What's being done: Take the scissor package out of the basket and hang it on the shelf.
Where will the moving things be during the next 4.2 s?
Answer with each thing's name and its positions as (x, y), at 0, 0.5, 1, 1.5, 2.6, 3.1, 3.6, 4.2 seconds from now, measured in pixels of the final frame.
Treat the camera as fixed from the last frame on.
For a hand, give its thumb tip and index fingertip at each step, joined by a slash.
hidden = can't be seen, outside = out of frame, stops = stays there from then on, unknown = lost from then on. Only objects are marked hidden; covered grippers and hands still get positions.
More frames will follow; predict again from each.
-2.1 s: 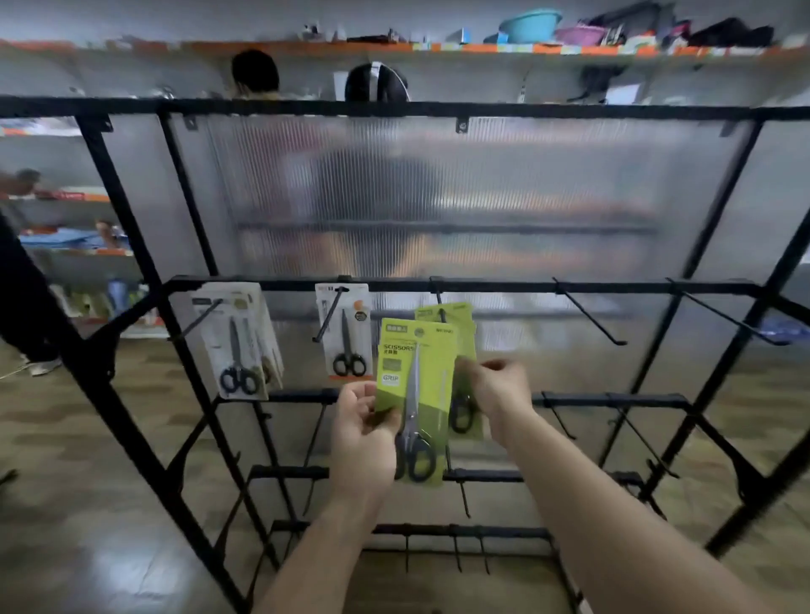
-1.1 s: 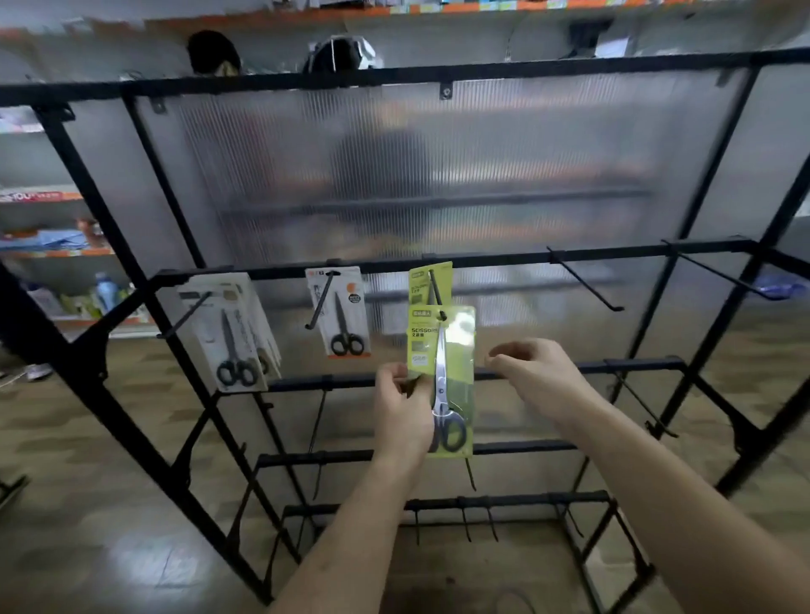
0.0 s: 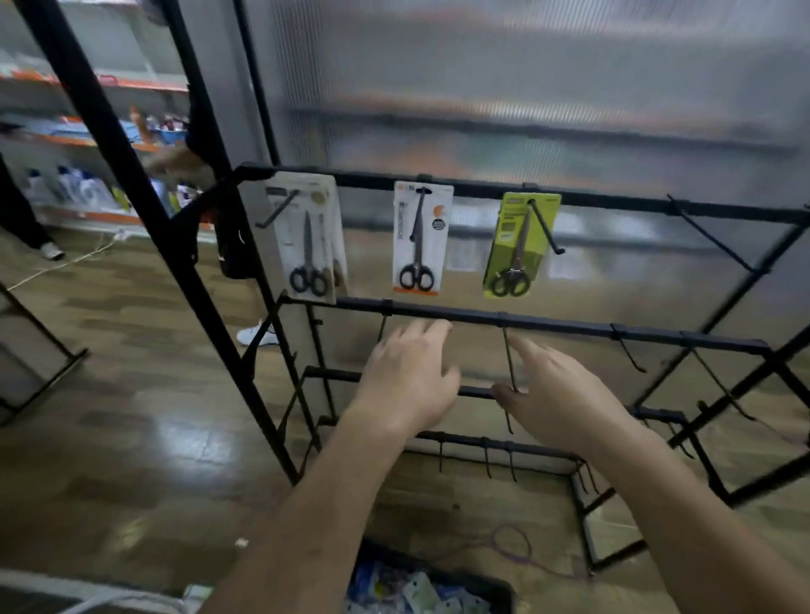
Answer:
left hand: (457, 359)/(450, 319) (410, 429)/(421, 379) (480, 528)/(466, 453) (414, 556)/(418, 490) outside outside outside outside
right hand: (490, 378)/(509, 327) (508, 460)/(543, 401) (562, 529)/(582, 446) outside/(552, 543) outside outside (411, 585)/(410, 584) (413, 601)/(415, 601)

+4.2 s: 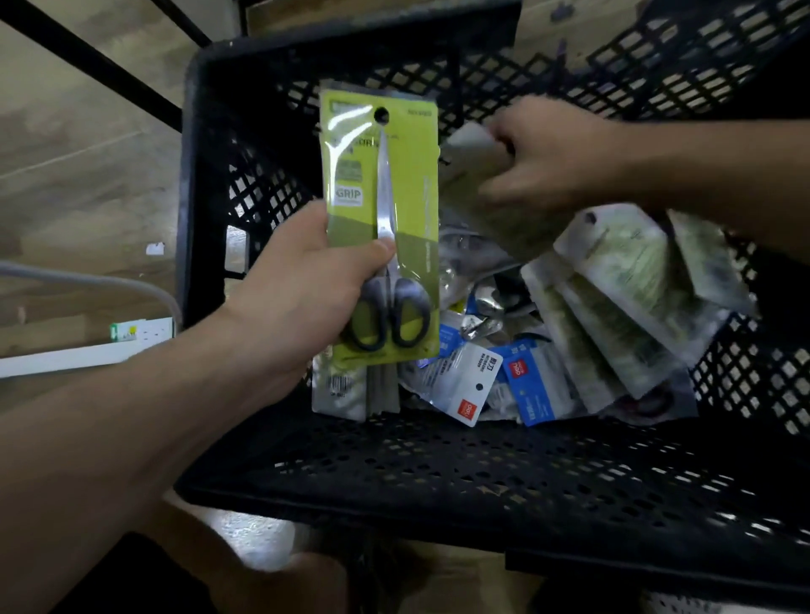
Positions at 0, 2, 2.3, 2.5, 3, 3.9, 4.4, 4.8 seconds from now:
green scissors package: (381, 228) hidden (413, 150) hidden hidden hidden hidden hidden

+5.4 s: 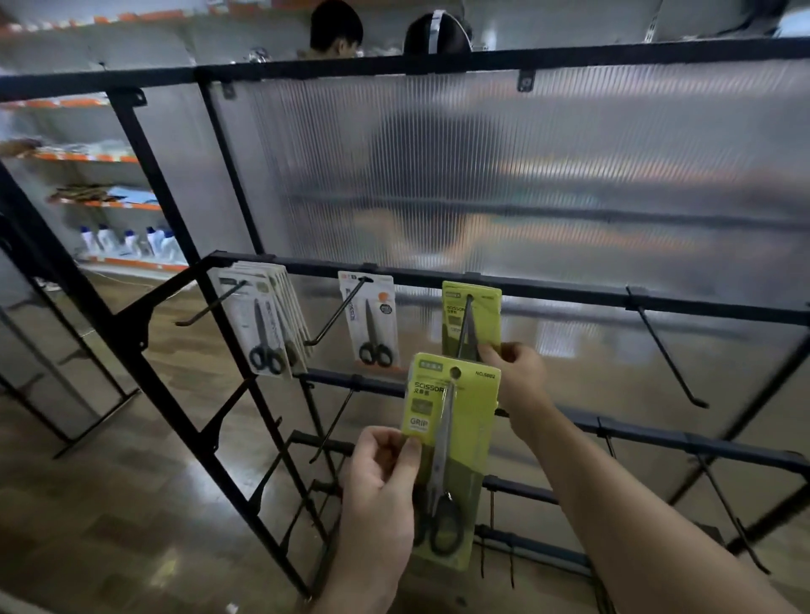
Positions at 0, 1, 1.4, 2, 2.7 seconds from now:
green scissors package: (445, 458) (454, 372) (466, 341) stops
green scissors package: (471, 329) (481, 297) hidden hidden hidden
left hand: (410, 437)/(412, 441) (442, 365)/(441, 371) (420, 374)/(411, 358) outside/(285, 554) outside
right hand: (483, 346)/(483, 354) (521, 454)/(509, 429) (526, 500)/(524, 462) outside outside

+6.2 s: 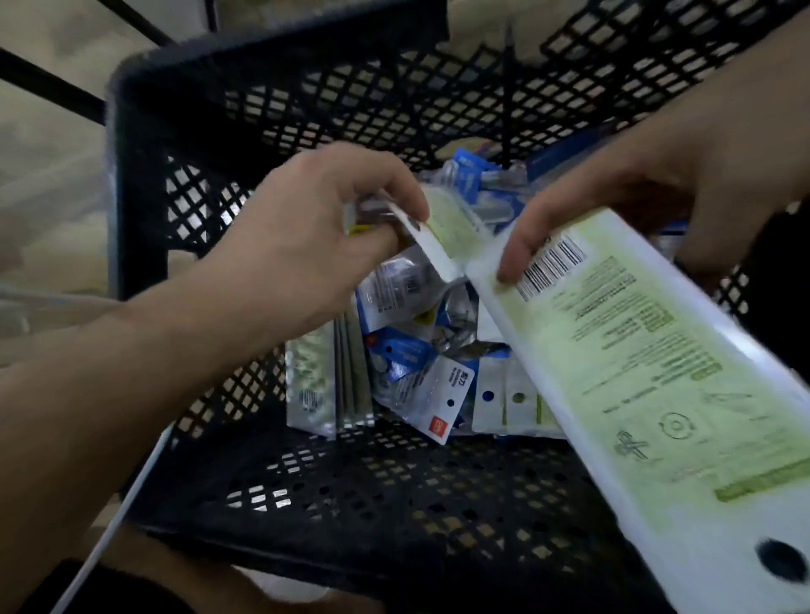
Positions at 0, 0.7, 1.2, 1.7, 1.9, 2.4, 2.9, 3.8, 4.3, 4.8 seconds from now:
green scissors package: (437, 230) (399, 253) (381, 178) (364, 193) (348, 202) hidden hidden hidden hidden hidden
green scissors package: hidden (472, 158) (498, 120) (502, 82) (477, 27) hidden hidden hidden hidden hidden
left hand: (416, 232)/(433, 223) (336, 122)/(390, 138) (367, 131)/(383, 113) (342, 139)/(373, 139) (325, 146)/(362, 143) unknown

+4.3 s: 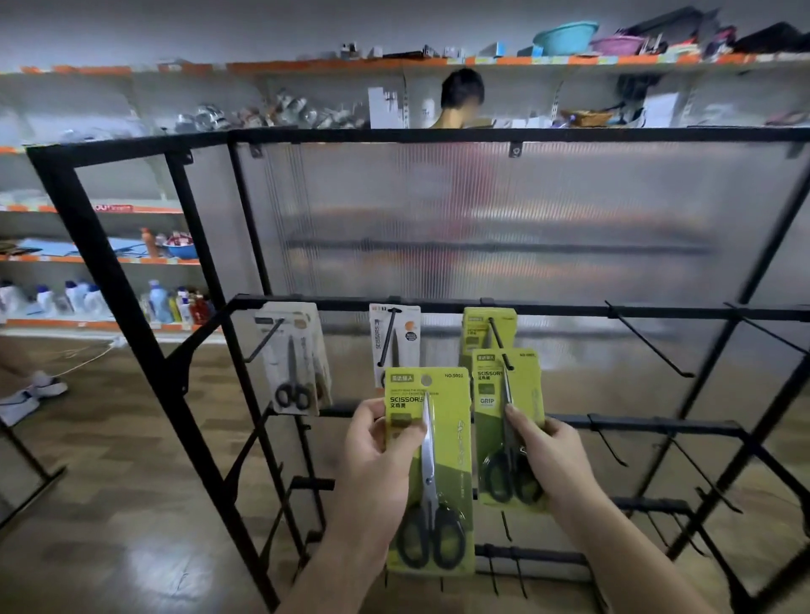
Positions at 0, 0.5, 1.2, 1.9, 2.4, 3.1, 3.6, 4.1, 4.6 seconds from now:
green scissors package: (429, 471) (432, 484) (510, 446) (485, 373) (487, 360) (487, 360) (487, 360) (487, 360) hidden
green scissors package: (510, 428) (496, 368) (509, 339) hidden hidden hidden hidden hidden hidden
left hand: (423, 421)/(419, 408) (423, 421)/(425, 421) (501, 384)/(503, 405) (485, 341)/(483, 358) (514, 405)/(499, 393) (423, 592)/(414, 508) outside/(398, 602) outside outside
right hand: (504, 406)/(503, 423) (490, 362)/(500, 383) (586, 471)/(585, 431) (603, 526)/(590, 465) (668, 529)/(658, 453) outside/(509, 523) outside outside outside

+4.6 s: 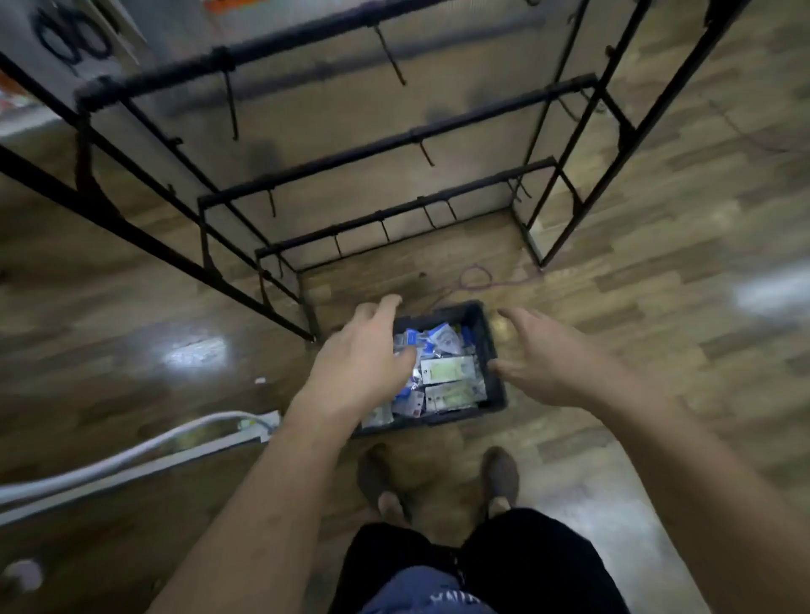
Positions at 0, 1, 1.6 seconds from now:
left hand: (412, 342)/(397, 293) (408, 404)/(403, 386) (413, 403)/(408, 387)
right hand: (490, 362)/(501, 320) (439, 386)/(439, 384) (438, 394)/(441, 387)

